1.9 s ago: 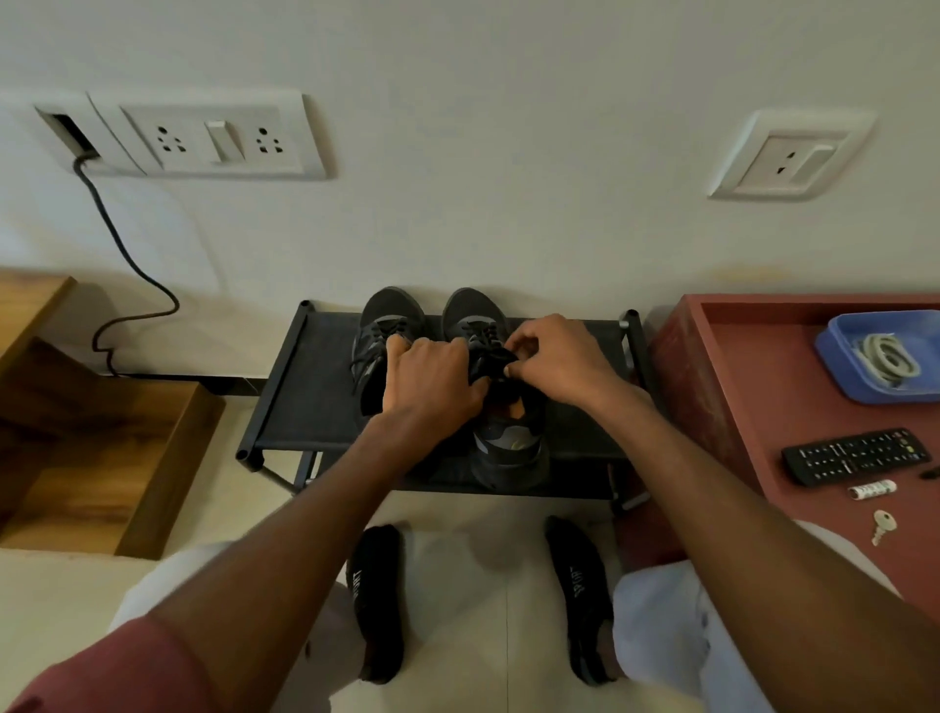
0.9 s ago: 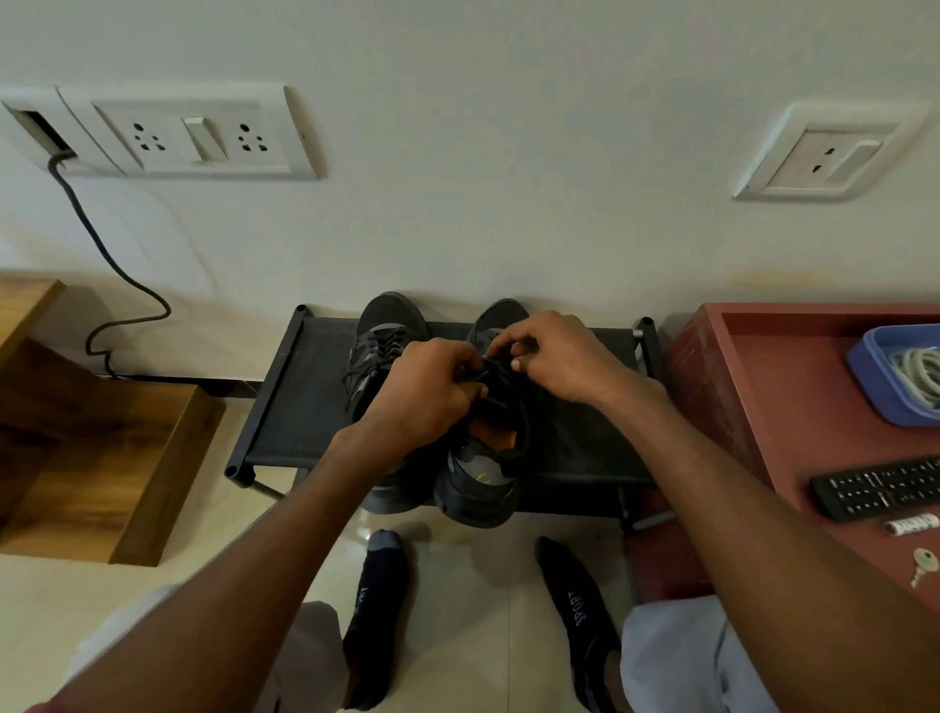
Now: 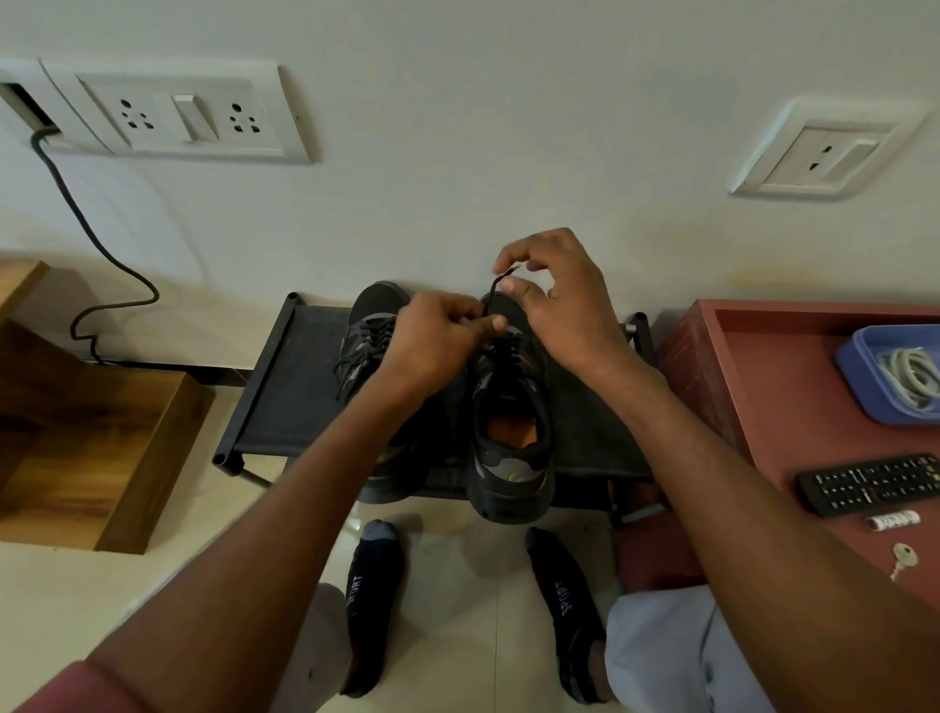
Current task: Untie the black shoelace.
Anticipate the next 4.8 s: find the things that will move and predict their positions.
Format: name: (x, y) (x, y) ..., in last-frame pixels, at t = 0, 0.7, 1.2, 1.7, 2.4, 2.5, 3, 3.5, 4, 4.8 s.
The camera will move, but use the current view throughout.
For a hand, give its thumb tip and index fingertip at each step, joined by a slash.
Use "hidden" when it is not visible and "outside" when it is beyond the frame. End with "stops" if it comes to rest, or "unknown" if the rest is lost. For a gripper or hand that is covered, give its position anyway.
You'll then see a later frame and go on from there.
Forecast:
black and grey sneaker: (508, 406) (508, 406) (508, 406) (508, 406) (508, 406) (508, 406) (484, 414) (462, 428) (395, 409) (409, 392)
black and grey sneaker: (378, 385) (378, 385) (378, 385) (378, 385) (378, 385) (378, 385) (378, 385) (395, 379) (511, 398) (503, 392)
black shoelace: (492, 312) (496, 359) (506, 363) (510, 355) (500, 365) (495, 359) (414, 393) stops
left hand: (506, 322)/(491, 340) (469, 345)/(456, 349) (478, 345)/(457, 357) (469, 333)/(453, 328) (486, 367)/(484, 356) (455, 349)/(440, 348) (500, 389)/(431, 429) (420, 407)/(402, 392) (405, 326)/(482, 319) (387, 327)/(383, 300)
right hand: (505, 283)/(499, 265) (521, 367)/(520, 367) (529, 370)/(535, 376) (559, 347)/(536, 334) (514, 366)/(512, 364) (511, 357)/(511, 346) (501, 386)/(488, 343) (512, 335)/(488, 300) (485, 431)/(505, 306) (468, 394)/(534, 336)

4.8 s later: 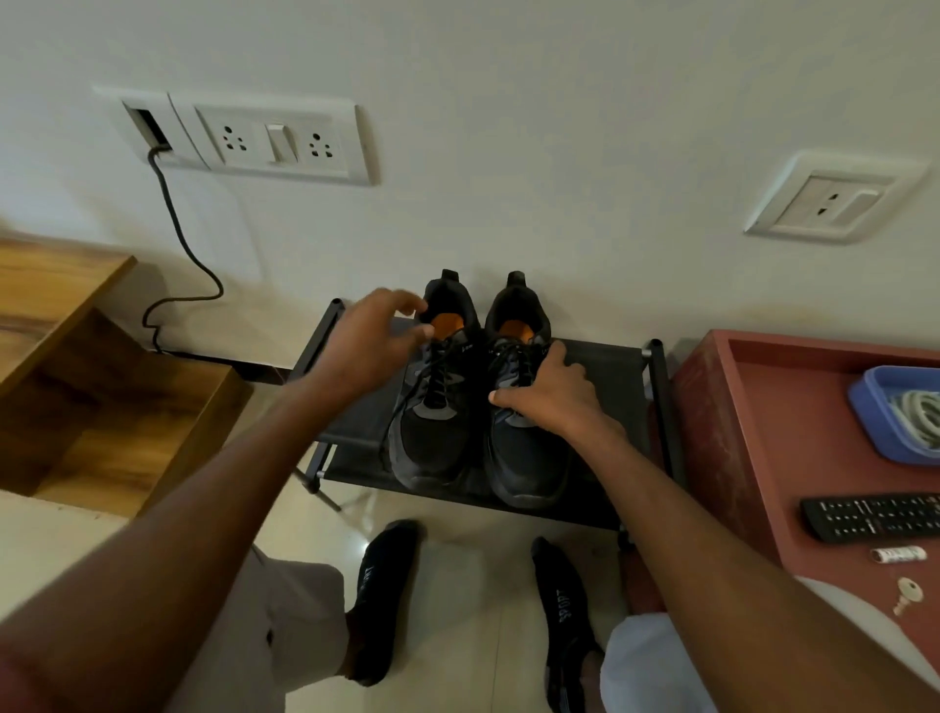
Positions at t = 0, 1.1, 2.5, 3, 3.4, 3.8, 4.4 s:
black shoelace: (514, 363) (528, 355) (538, 349) (523, 352) (526, 345) stops
left hand: (423, 328)/(422, 305) (494, 321)/(514, 319) (509, 326)/(503, 320) (508, 343)/(504, 335) (510, 326)/(514, 327) (513, 336)/(510, 332) (433, 251)/(426, 264)
right hand: (489, 396)/(554, 350) (539, 366)/(540, 367) (571, 332)/(562, 333) (520, 364)/(545, 363) (533, 353)/(538, 352) (552, 334)/(546, 339) (601, 339)/(596, 320)

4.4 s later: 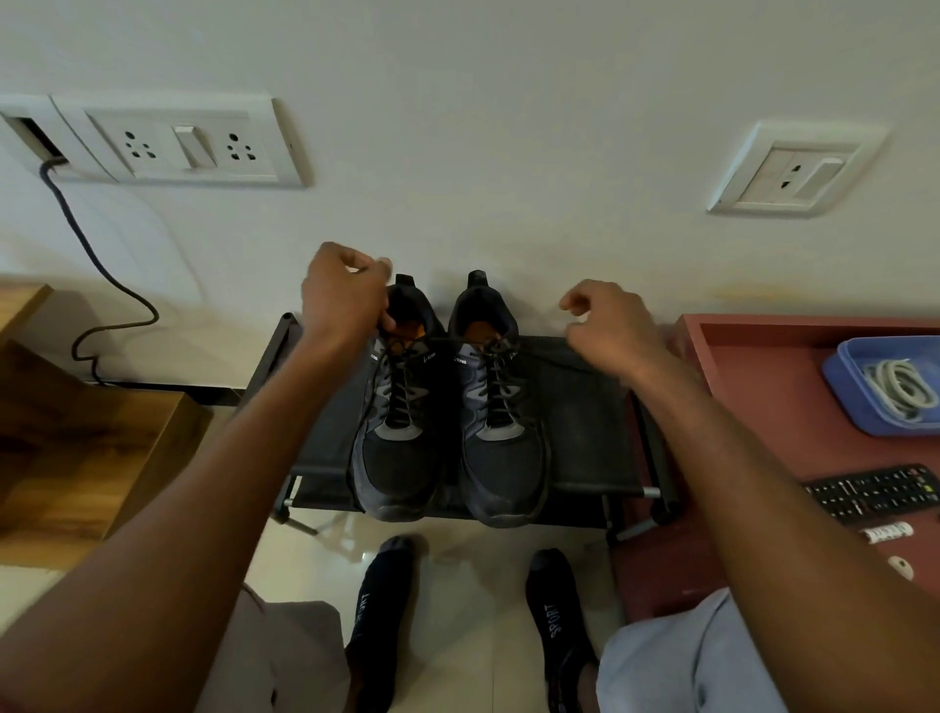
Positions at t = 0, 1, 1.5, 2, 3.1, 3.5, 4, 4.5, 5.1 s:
black shoelace: (492, 354) (501, 345) (491, 350) (493, 354) (476, 285) (494, 365) (483, 366) (503, 350) (485, 367)
left hand: (378, 256)/(372, 271) (486, 336)/(479, 335) (445, 329)/(443, 316) (481, 359)/(480, 345) (359, 240)/(369, 259) (430, 327)/(424, 308) (468, 394)/(467, 342) stops
right hand: (570, 336)/(563, 316) (518, 352)/(507, 327) (527, 349)/(499, 329) (499, 390)/(488, 340) (536, 249)/(533, 271) (594, 358)/(605, 347) (485, 353)/(479, 355) (515, 316)/(517, 319) (477, 349)/(467, 337)

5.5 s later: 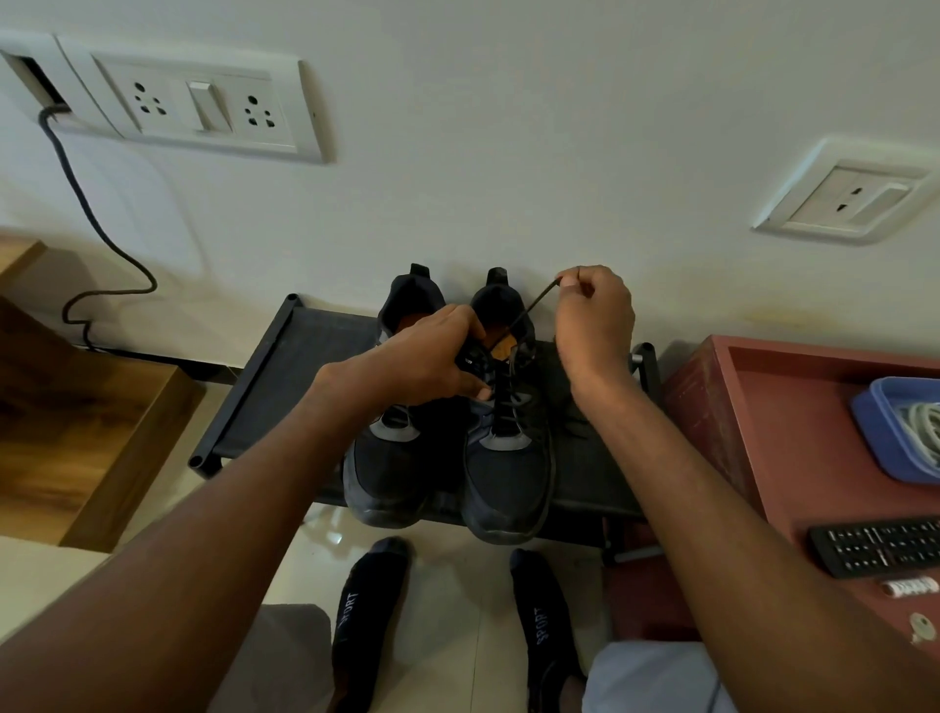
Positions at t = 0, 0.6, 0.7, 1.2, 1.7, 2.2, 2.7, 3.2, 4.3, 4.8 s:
black shoelace: (521, 320) (511, 345) (532, 323) (507, 385) (513, 367) (499, 359) (497, 346) (503, 368) (471, 358) (512, 383)
left hand: (487, 392)/(480, 333) (485, 390)/(480, 335) (487, 388)/(480, 336) (514, 370)/(500, 368) (512, 339)/(492, 346) (497, 294)/(496, 319) (492, 260)/(486, 284) (507, 327)/(492, 327) (409, 334)/(396, 328) (501, 424)/(487, 346)
right hand: (563, 287)/(549, 282) (540, 313)/(521, 315) (572, 292)/(550, 290) (557, 377)/(542, 330) (504, 411)/(512, 341) (502, 413)/(509, 344) (504, 410)/(512, 345) (503, 410)/(512, 344) (505, 370)/(502, 344) (526, 368)/(523, 374)

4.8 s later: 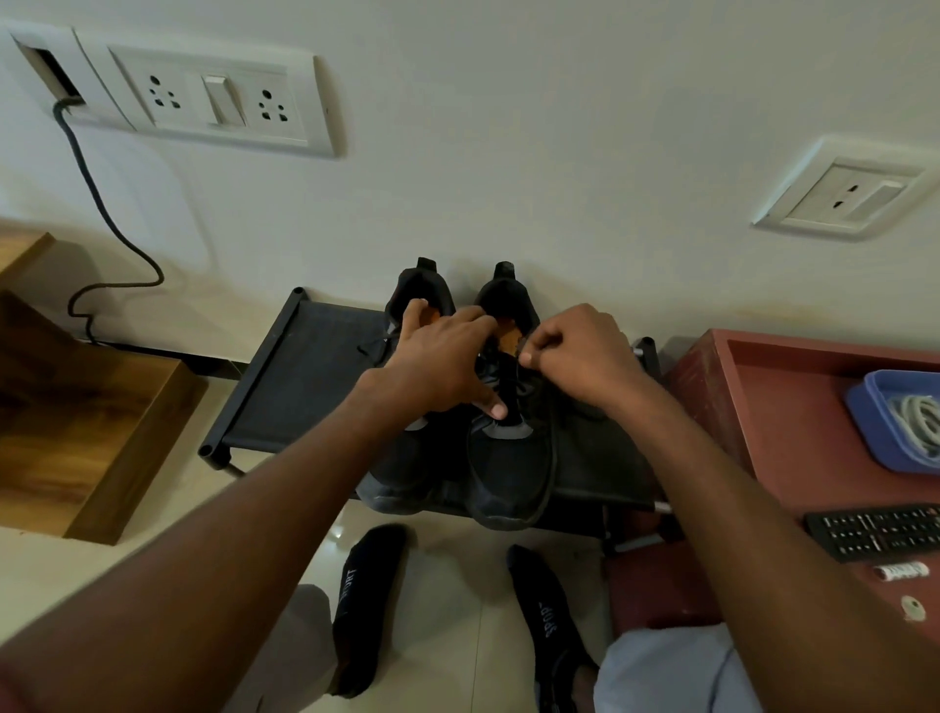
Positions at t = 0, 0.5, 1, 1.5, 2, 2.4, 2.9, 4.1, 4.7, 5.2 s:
black shoelace: (519, 373) (520, 366) (517, 365) (516, 348) (540, 320) (512, 374) (527, 304) (529, 295) (506, 389) (512, 378)
left hand: (508, 413)/(493, 338) (506, 415)/(488, 326) (506, 412)/(490, 325) (507, 412)/(490, 325) (504, 411)/(487, 321) (506, 412)/(489, 322) (504, 410)/(488, 319) (511, 399)/(477, 351) (510, 371)/(502, 365) (527, 363)/(507, 344)
right hand: (533, 358)/(530, 364) (523, 347)/(526, 345) (526, 327)/(524, 328) (534, 309)/(518, 313) (580, 259)/(566, 247) (505, 363)/(499, 342) (554, 265)/(548, 266) (554, 276)/(557, 282) (529, 379)/(519, 305) (526, 408)/(516, 337)

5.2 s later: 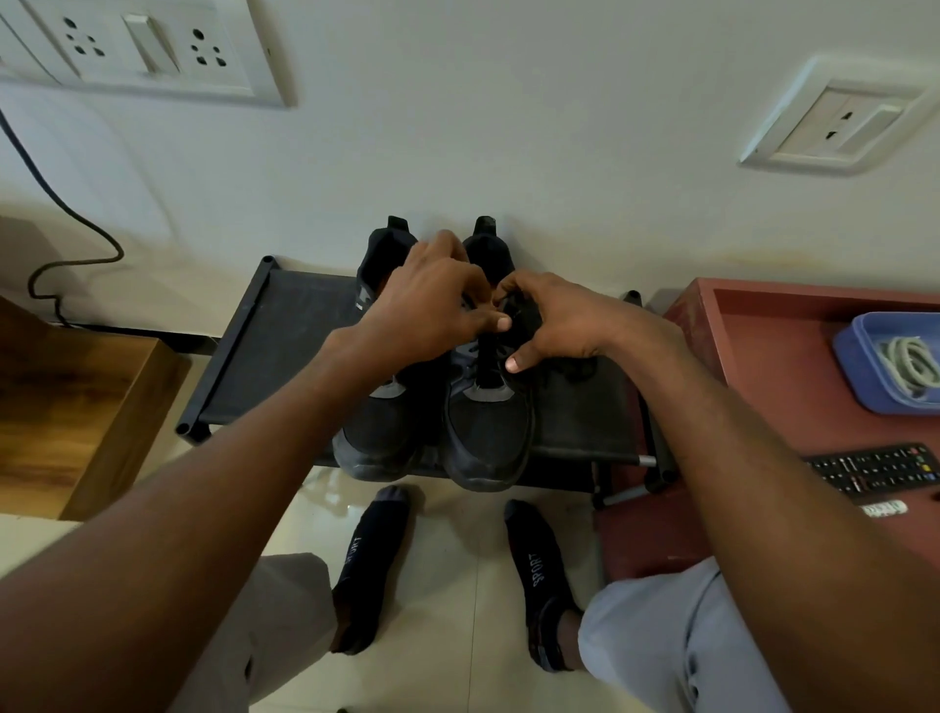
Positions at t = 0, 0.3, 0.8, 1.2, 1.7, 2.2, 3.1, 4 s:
black shoelace: (491, 340) (494, 317) (491, 326) (495, 313) (485, 265) (490, 337) (445, 236) (516, 342)
left hand: (505, 323)/(484, 304) (488, 277)/(480, 288) (497, 290)/(480, 296) (496, 282)/(484, 283) (470, 200)/(460, 219) (497, 320)/(487, 309) (430, 221)/(420, 243) (488, 386)/(469, 299)
right hand: (507, 369)/(495, 297) (511, 367)/(501, 300) (507, 364)/(499, 298) (506, 364)/(499, 295) (507, 364)/(501, 295) (507, 365)/(501, 300) (513, 346)/(507, 303) (519, 322)/(517, 328)

